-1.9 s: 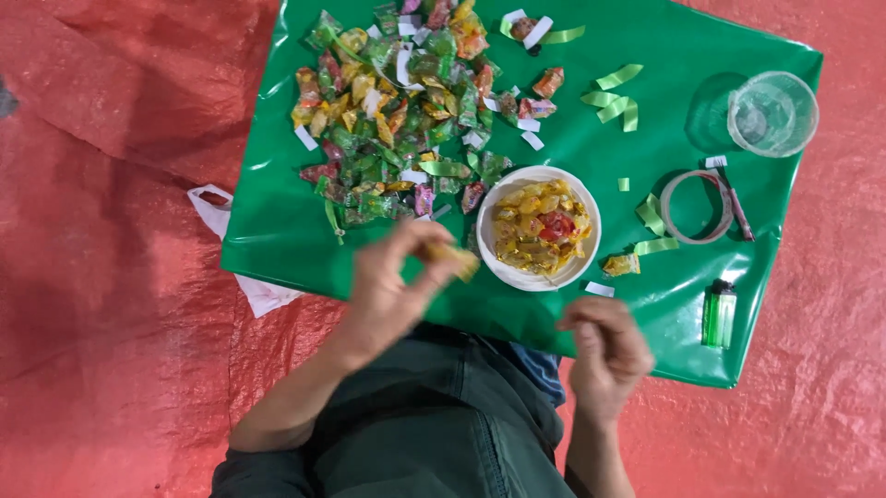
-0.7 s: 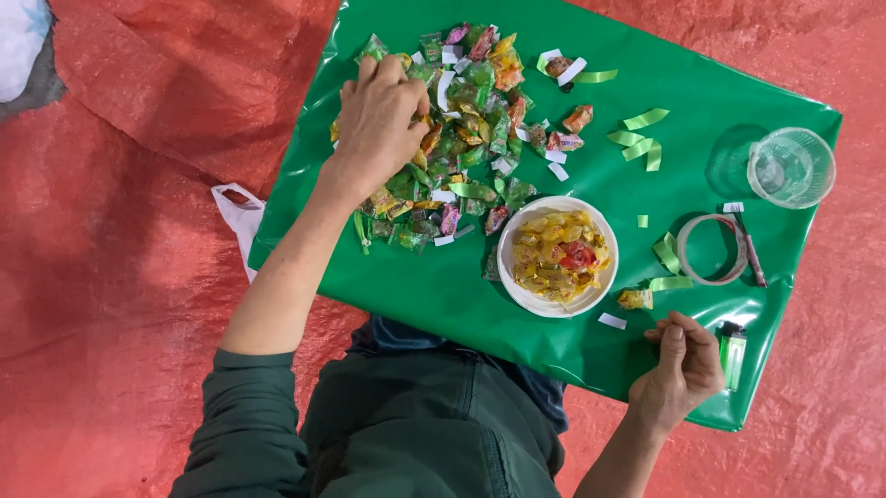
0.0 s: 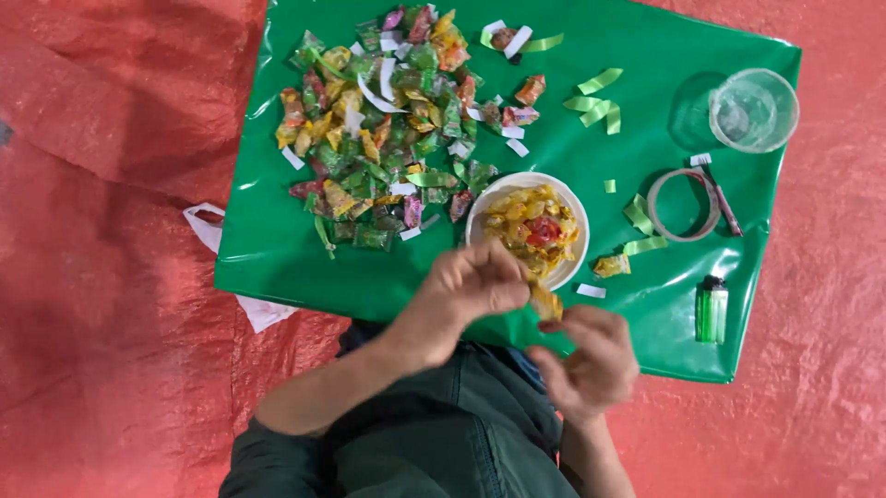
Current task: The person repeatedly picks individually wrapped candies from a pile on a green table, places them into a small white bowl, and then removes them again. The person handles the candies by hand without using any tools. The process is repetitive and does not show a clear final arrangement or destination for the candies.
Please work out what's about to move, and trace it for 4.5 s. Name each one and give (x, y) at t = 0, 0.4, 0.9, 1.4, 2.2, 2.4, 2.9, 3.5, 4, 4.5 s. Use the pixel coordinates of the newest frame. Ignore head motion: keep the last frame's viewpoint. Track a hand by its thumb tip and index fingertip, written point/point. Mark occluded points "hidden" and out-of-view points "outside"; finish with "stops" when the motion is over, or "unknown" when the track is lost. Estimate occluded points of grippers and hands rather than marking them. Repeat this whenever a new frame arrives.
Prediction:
orange-gold wrapped candy: (545, 302) (544, 357) (548, 358) (606, 270) (585, 241) stops
left hand: (526, 298)/(514, 292) (534, 345)/(527, 351) (544, 355)/(534, 351) (488, 293)/(497, 294) (471, 284)/(484, 286) (471, 285)/(484, 287) (469, 284)/(482, 285) (445, 275)/(455, 274) (420, 262)/(425, 260) (426, 264)/(430, 259)
right hand: (531, 347)/(556, 325) (553, 374)/(563, 371) (571, 369)/(572, 361) (629, 269)/(637, 273) (603, 229)/(610, 235) (601, 230)/(610, 236) (625, 227)/(612, 235) (732, 288)/(731, 276) (691, 288)/(685, 282) (692, 287)/(694, 279)

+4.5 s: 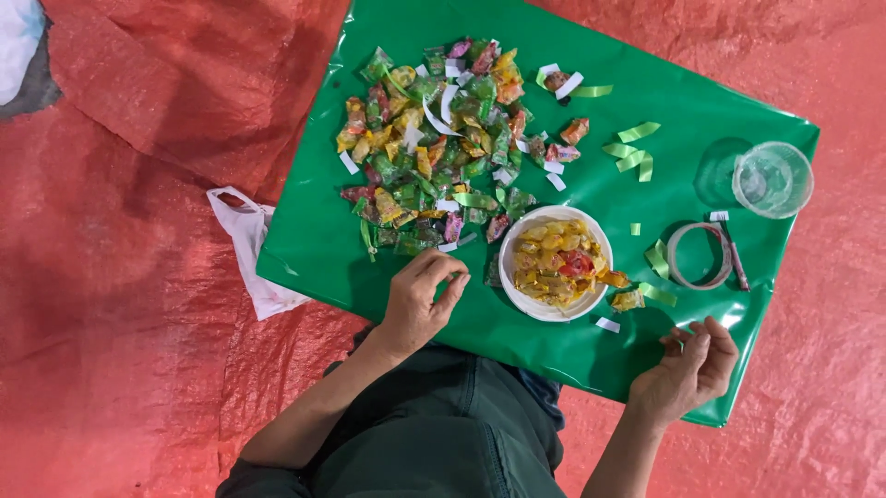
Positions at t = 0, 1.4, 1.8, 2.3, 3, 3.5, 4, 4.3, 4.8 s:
orange-gold wrapped candy: hidden hidden hidden hidden (606, 336) (601, 399) (672, 290) (644, 253) (641, 239)
left hand: (465, 277)/(468, 273) (467, 143)/(469, 141) (463, 158)/(479, 141) (474, 141)/(478, 126) (584, 324)/(594, 321) (596, 382)/(601, 368) (507, 276)/(514, 259) (460, 240)/(468, 228) (464, 241)/(475, 234)
right hand: (706, 331)/(708, 324) (700, 323)/(698, 315) (702, 323)/(698, 315) (699, 324)/(696, 315) (667, 401)/(674, 370) (625, 421)/(620, 408) (699, 290)/(703, 289) (673, 247)/(670, 248) (665, 226)/(668, 229)

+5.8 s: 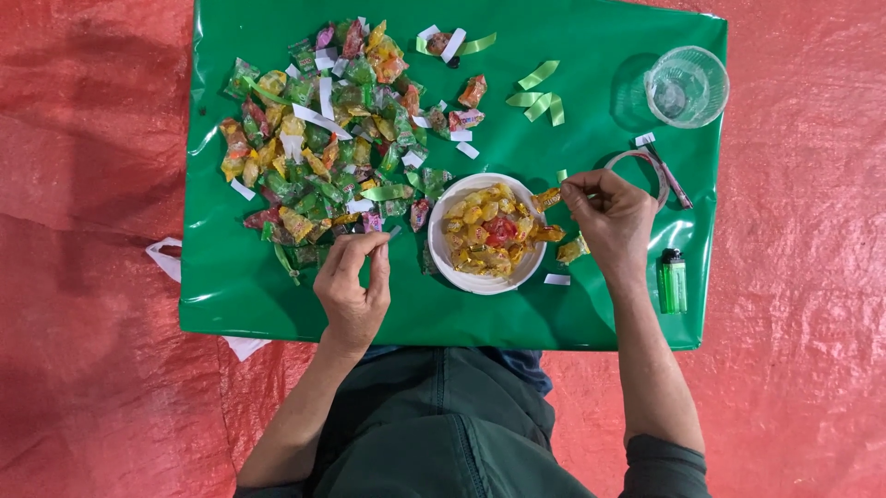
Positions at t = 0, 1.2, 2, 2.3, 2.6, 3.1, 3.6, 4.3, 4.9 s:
left hand: (377, 242)/(389, 237) (380, 243)/(392, 238) (383, 246)/(393, 242) (252, 177)/(258, 169) (229, 135)/(227, 124) (233, 165)/(234, 139) (284, 165)/(255, 161) (243, 155)/(242, 162) (249, 155)/(263, 154)
right hand: (566, 182)/(566, 184) (555, 187)/(557, 190) (597, 202)/(594, 198) (629, 219)/(628, 219) (631, 228)/(629, 224) (622, 230)/(620, 228) (620, 234)/(618, 231) (627, 240)/(624, 238) (630, 243)/(627, 242)

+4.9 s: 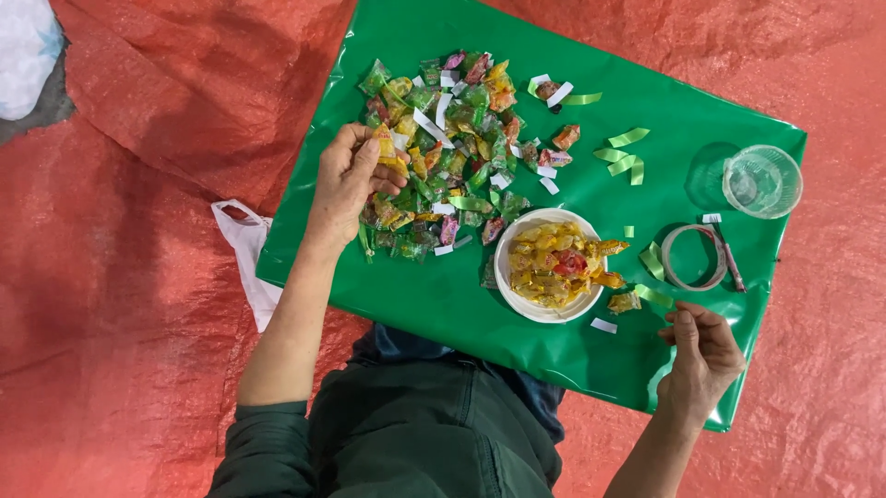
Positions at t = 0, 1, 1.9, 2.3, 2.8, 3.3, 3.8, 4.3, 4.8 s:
orange-gold wrapped candy: (609, 279) (609, 279) (609, 279) (609, 279) (609, 279) (609, 279) (609, 279) (614, 282) (632, 272)
flat yellow wrapped candy: (389, 149) (382, 168) stops
small yellow wrapped candy: hidden (549, 384) (528, 379) (534, 377) (547, 373) (550, 363) (531, 339) (526, 336) (504, 302)
left hand: (377, 139)/(384, 142) (557, 377)/(566, 383) (528, 374)/(534, 369) (530, 374)/(527, 376) (541, 375)/(541, 372) (548, 367)/(547, 364) (525, 338)/(527, 339) (518, 336)/(520, 335) (499, 299)/(497, 299)
right hand: (686, 309)/(682, 307) (576, 392)/(553, 360) (518, 387)/(534, 379) (524, 383)/(530, 375) (541, 381)/(553, 370) (545, 367)/(559, 363) (638, 289)/(653, 278) (632, 281)/(638, 271) (666, 268)/(673, 257)

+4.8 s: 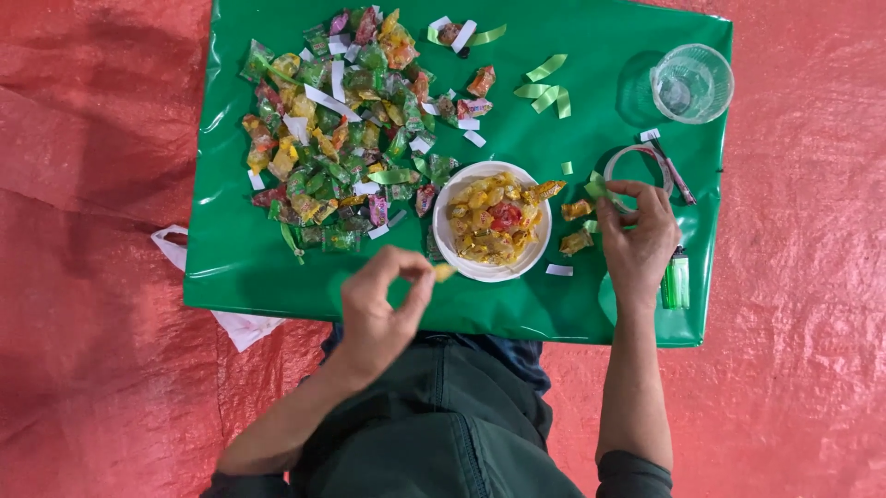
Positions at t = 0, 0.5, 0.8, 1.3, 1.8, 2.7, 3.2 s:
flat yellow wrapped candy: (284, 160) (284, 160) (284, 160) (284, 160) (284, 160) (322, 183) (348, 199)
small yellow wrapped candy: (442, 273) (467, 159) (474, 166) stops
left hand: (436, 271)/(432, 272) (468, 143)/(466, 141) (475, 146)/(476, 144) (475, 153)/(475, 156) (446, 166)/(447, 169) (300, 168)/(287, 157) (349, 204)/(340, 180)
right hand: (607, 198)/(610, 185) (611, 203)/(605, 195) (603, 202)/(597, 197) (600, 199)/(597, 197) (603, 205)/(602, 199) (607, 223)/(609, 218) (593, 252)/(593, 248)

